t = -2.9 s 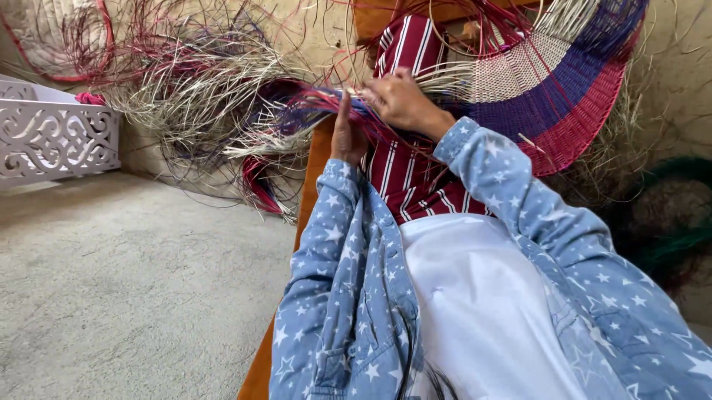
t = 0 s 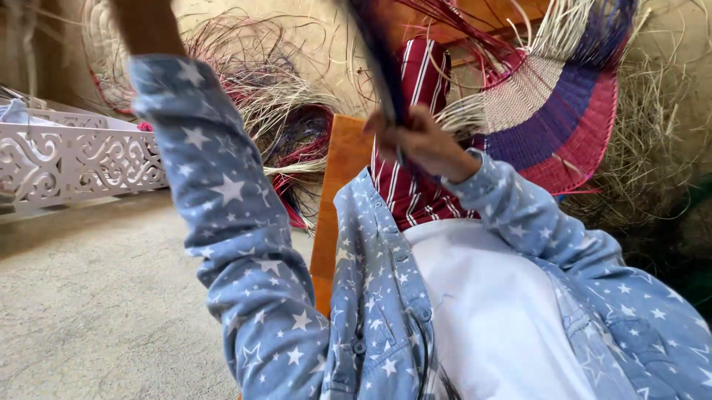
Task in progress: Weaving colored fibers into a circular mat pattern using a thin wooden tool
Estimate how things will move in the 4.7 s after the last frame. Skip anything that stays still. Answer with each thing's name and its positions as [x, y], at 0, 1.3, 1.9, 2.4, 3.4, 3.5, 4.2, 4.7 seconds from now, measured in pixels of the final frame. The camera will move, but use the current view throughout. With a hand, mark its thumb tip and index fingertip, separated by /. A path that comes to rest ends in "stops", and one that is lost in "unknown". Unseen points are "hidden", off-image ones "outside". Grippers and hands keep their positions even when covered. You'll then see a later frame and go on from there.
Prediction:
bundle of long colored fibers: [387, 78] [371, 114] [335, 137] [320, 150] [359, 130] [363, 128] [347, 141] [426, 80]
left hand: outside [379, 111]/[370, 105] [260, 121]/[263, 123] [223, 148]/[231, 159] [327, 138]/[355, 152] [329, 127]/[365, 118] [262, 126]/[277, 131] [409, 134]/[404, 126]
right hand: [378, 135]/[375, 133] [384, 146]/[393, 161] [372, 151]/[383, 164] [376, 156]/[386, 168] [373, 149]/[384, 160] [374, 152]/[386, 165] [381, 171]/[385, 167] [391, 89]/[395, 59]

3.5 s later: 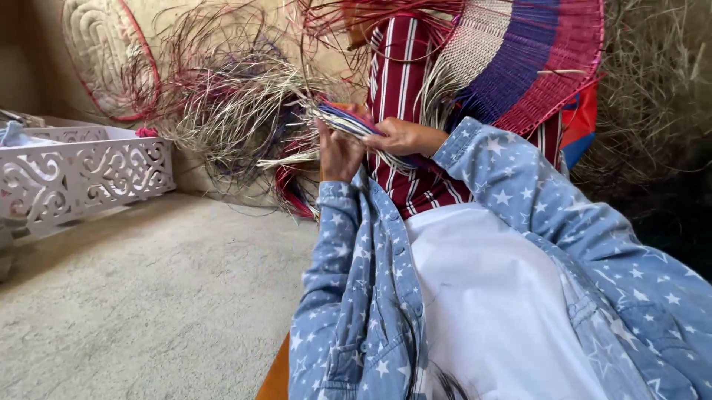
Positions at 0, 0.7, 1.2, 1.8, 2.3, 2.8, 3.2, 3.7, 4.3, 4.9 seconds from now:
bundle of long colored fibers: [345, 120] [323, 142] [402, 64] [355, 105] [333, 140] [288, 157] [329, 122] [329, 122] [349, 141] [350, 144]
left hand: [314, 119]/[351, 104] [243, 127]/[260, 131] [394, 121]/[388, 114] [363, 116]/[369, 109] [353, 123]/[347, 126] [219, 154]/[226, 168] [182, 171]/[162, 208] [410, 82]/[414, 62] [472, 177]/[468, 130] [448, 160]/[456, 141]
right hand: [364, 140]/[379, 151] [372, 160]/[377, 155] [360, 82]/[361, 47] [364, 129]/[378, 132] [384, 127]/[383, 111] [427, 128]/[428, 120] [428, 128]/[428, 117] [535, 80]/[531, 80] [529, 117]/[561, 86] [547, 110]/[544, 107]

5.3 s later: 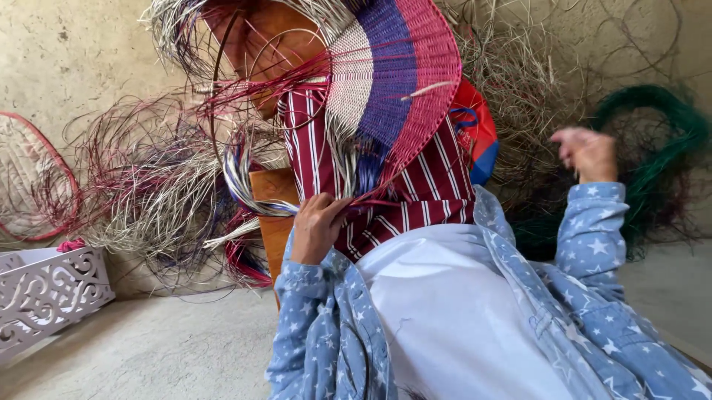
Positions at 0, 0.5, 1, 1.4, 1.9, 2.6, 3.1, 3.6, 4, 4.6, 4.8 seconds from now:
red, purple and cream woven mat: [389, 80] [389, 80] [389, 80] [352, 131] [345, 128] [337, 132] [312, 134] stops
bundle of long colored fibers: [267, 207] [264, 209] [264, 211] [174, 137] [190, 162] hidden hidden hidden hidden hidden hidden
left hand: [345, 212]/[350, 197] [338, 221]/[347, 204] [343, 222]/[349, 206] [210, 165]/[216, 166] [405, 219]/[408, 210] [312, 187]/[317, 194] [303, 191]/[306, 206] [304, 190]/[291, 211] [303, 191]/[290, 213] [301, 191]/[295, 207] [305, 191]/[293, 212]
right hand: [560, 132]/[554, 136] [518, 61]/[510, 61] [474, 81]/[477, 87] [430, 203]/[436, 201] [415, 94]/[431, 82] [414, 201]/[414, 198] [338, 197]/[327, 180] [318, 156]/[321, 153] [321, 165]/[309, 150] [336, 176]/[339, 173] [346, 162]/[341, 160]

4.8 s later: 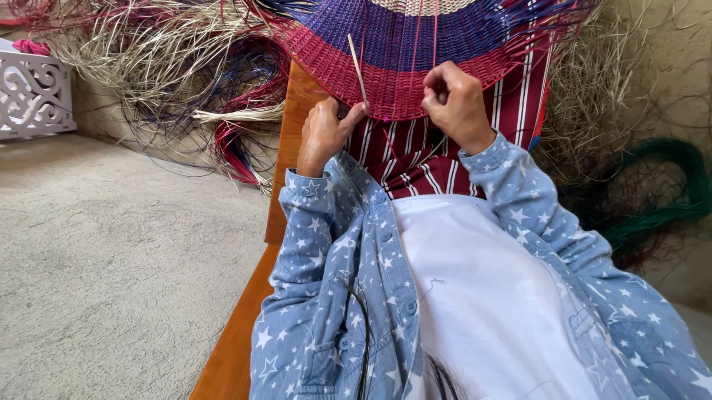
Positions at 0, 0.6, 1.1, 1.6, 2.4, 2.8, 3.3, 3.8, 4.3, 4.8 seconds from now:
red, purple and cream woven mat: [406, 40] [411, 39] [411, 42] [413, 46] [418, 52] stops
left hand: [366, 104]/[337, 122] [427, 118]/[431, 100] [430, 124]/[430, 108] [424, 127]/[433, 110] [420, 119]/[432, 118] [424, 119]/[435, 120] stops
right hand: [429, 91]/[427, 87] [469, 99]/[470, 62] [489, 75]/[487, 68] [429, 102]/[427, 99] [440, 109]/[443, 112] [450, 113]/[447, 114] [441, 110]/[442, 111] [440, 111]/[445, 112] [443, 111]/[443, 113] [435, 111]/[437, 112]

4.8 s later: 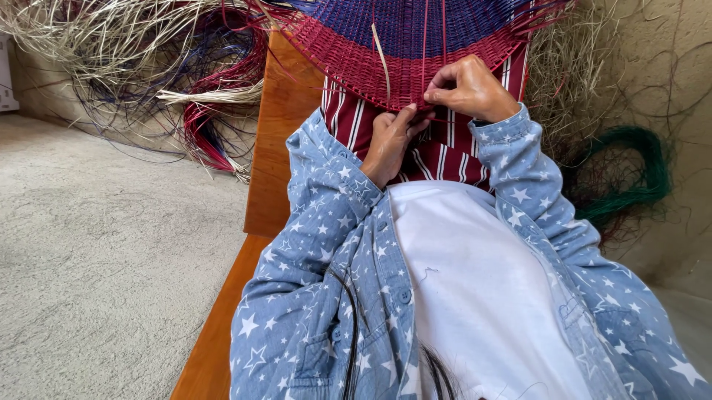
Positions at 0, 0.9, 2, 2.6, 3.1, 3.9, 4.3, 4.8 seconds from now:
red, purple and cream woven mat: [406, 36] [410, 35] [412, 36] [411, 36] [411, 36] [416, 36] stops
left hand: [415, 105]/[427, 106] [418, 105]/[429, 109] [419, 106]/[429, 115] [418, 105]/[424, 115] [418, 106]/[424, 118] [435, 113]/[434, 109] [422, 96]/[422, 100] [450, 136]/[435, 139]
right hand: [424, 95]/[426, 96] [432, 93]/[435, 95] [433, 104]/[436, 100] [436, 93]/[438, 100] [437, 96]/[437, 101] [439, 107]/[438, 109] [436, 99]/[433, 100] [463, 63]/[456, 70]

